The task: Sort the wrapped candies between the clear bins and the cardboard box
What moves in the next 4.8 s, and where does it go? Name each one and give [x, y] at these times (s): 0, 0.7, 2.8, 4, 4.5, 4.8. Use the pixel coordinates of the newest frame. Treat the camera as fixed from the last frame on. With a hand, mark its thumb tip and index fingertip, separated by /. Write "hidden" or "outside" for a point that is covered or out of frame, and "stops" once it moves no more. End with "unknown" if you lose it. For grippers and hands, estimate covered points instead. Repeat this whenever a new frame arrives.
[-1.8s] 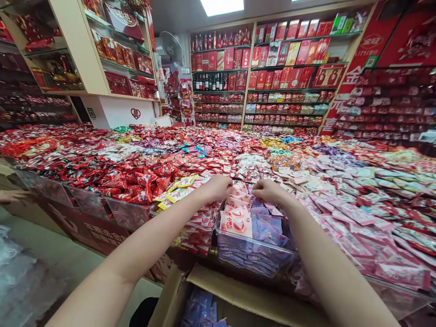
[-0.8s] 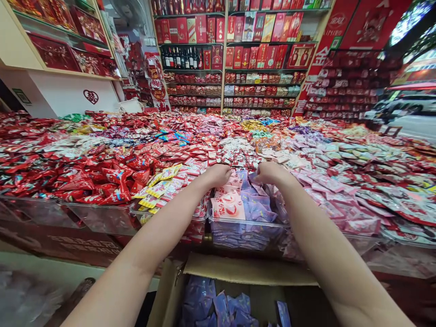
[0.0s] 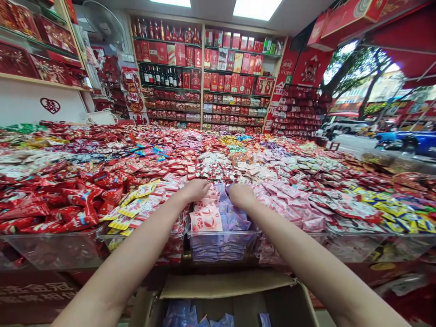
pink candy packet: hidden hidden hidden [237, 191] [238, 206] [233, 199]
left hand: [210, 186]/[206, 193] [211, 186]/[208, 193] [207, 186]/[208, 185] [213, 178]/[213, 179] [212, 237]/[208, 217] [209, 224]/[207, 212]

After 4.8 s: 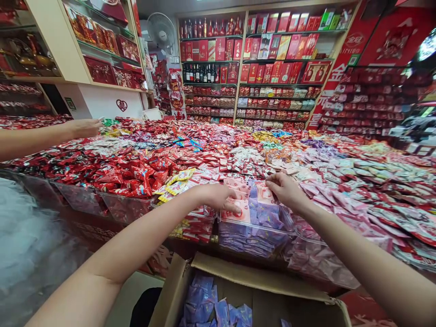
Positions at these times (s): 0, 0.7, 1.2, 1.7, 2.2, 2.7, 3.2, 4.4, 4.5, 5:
pink candy packet: [265, 193] [240, 169] [232, 171] [236, 182] [238, 181] stops
left hand: [239, 211]/[237, 200] [233, 179]/[236, 180] [228, 174]/[230, 174] [232, 178]/[227, 178] [230, 180]/[233, 178] [232, 173]/[238, 171] [232, 171]/[233, 174] [234, 189]/[232, 187] stops
right hand: [266, 182]/[265, 183] [243, 163]/[240, 162] [235, 170]/[232, 171] [249, 194]/[249, 186] [246, 190]/[245, 183] [249, 185]/[241, 176] [249, 185]/[244, 181] [248, 205]/[252, 207] [247, 203]/[253, 208] [241, 199]/[247, 200]

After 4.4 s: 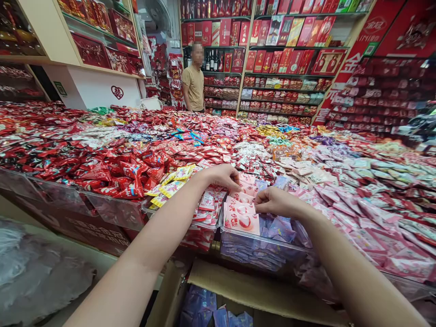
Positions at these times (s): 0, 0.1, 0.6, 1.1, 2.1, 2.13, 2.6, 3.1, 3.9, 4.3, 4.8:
purple candy packet: hidden hidden hidden hidden hidden hidden hidden hidden [271, 180] [265, 194] [266, 198]
right hand: [256, 211]/[261, 214] [255, 209]/[262, 215] [249, 204]/[255, 206] [277, 198]/[272, 199] [268, 192]/[275, 192] [267, 193]/[274, 192] [263, 196]/[268, 194] [260, 196]/[267, 197] [273, 177]/[274, 177] [265, 190]/[260, 189] [267, 197]/[264, 195]

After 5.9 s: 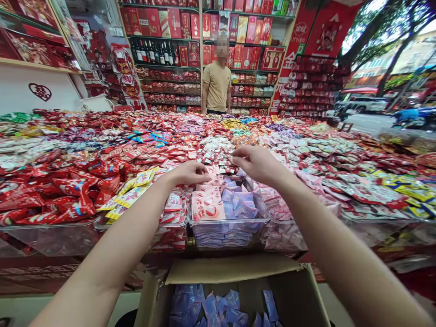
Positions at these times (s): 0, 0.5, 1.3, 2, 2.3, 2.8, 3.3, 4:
left hand: [210, 178]/[208, 179] [212, 154]/[211, 152] [208, 170]/[208, 167] [181, 291]/[188, 285] [179, 281]/[172, 251] [178, 253]/[162, 223] [179, 250]/[160, 222] [181, 261]/[168, 232]
right hand: [233, 166]/[231, 164] [277, 250]/[304, 232] [266, 251]/[289, 229] [261, 256]/[285, 236] [259, 257]/[283, 237] [259, 259]/[282, 240] [259, 258]/[281, 239] [263, 261]/[280, 239]

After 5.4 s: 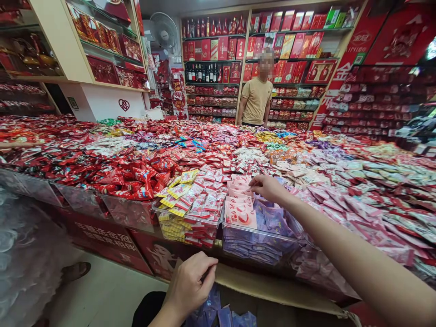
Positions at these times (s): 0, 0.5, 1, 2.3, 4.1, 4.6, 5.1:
left hand: [211, 268]/[218, 266] [225, 178]/[227, 179] [236, 179]/[237, 182] [232, 186]/[235, 189] [236, 186]/[236, 188] [238, 184]/[239, 184] [230, 184]/[235, 181]
right hand: [252, 190]/[249, 189] [251, 188]/[249, 179] [250, 184]/[244, 181] [254, 166]/[237, 177] unknown

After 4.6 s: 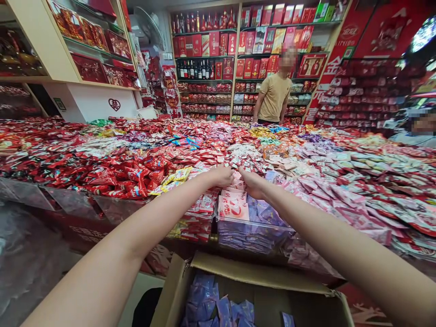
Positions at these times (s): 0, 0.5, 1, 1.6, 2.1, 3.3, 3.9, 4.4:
left hand: [231, 179]/[232, 179] [223, 180]/[228, 177] [228, 170]/[233, 168] [222, 173]/[228, 175] [244, 191]/[249, 187] [196, 290]/[211, 283] [250, 223]/[260, 208] [261, 215]/[258, 210]
right hand: [237, 168]/[231, 174] [240, 182]/[239, 181] [242, 182]/[240, 175] [246, 180]/[243, 179] [261, 208]/[259, 203] [279, 223]/[270, 208] [266, 222]/[268, 211] [278, 214]/[264, 204]

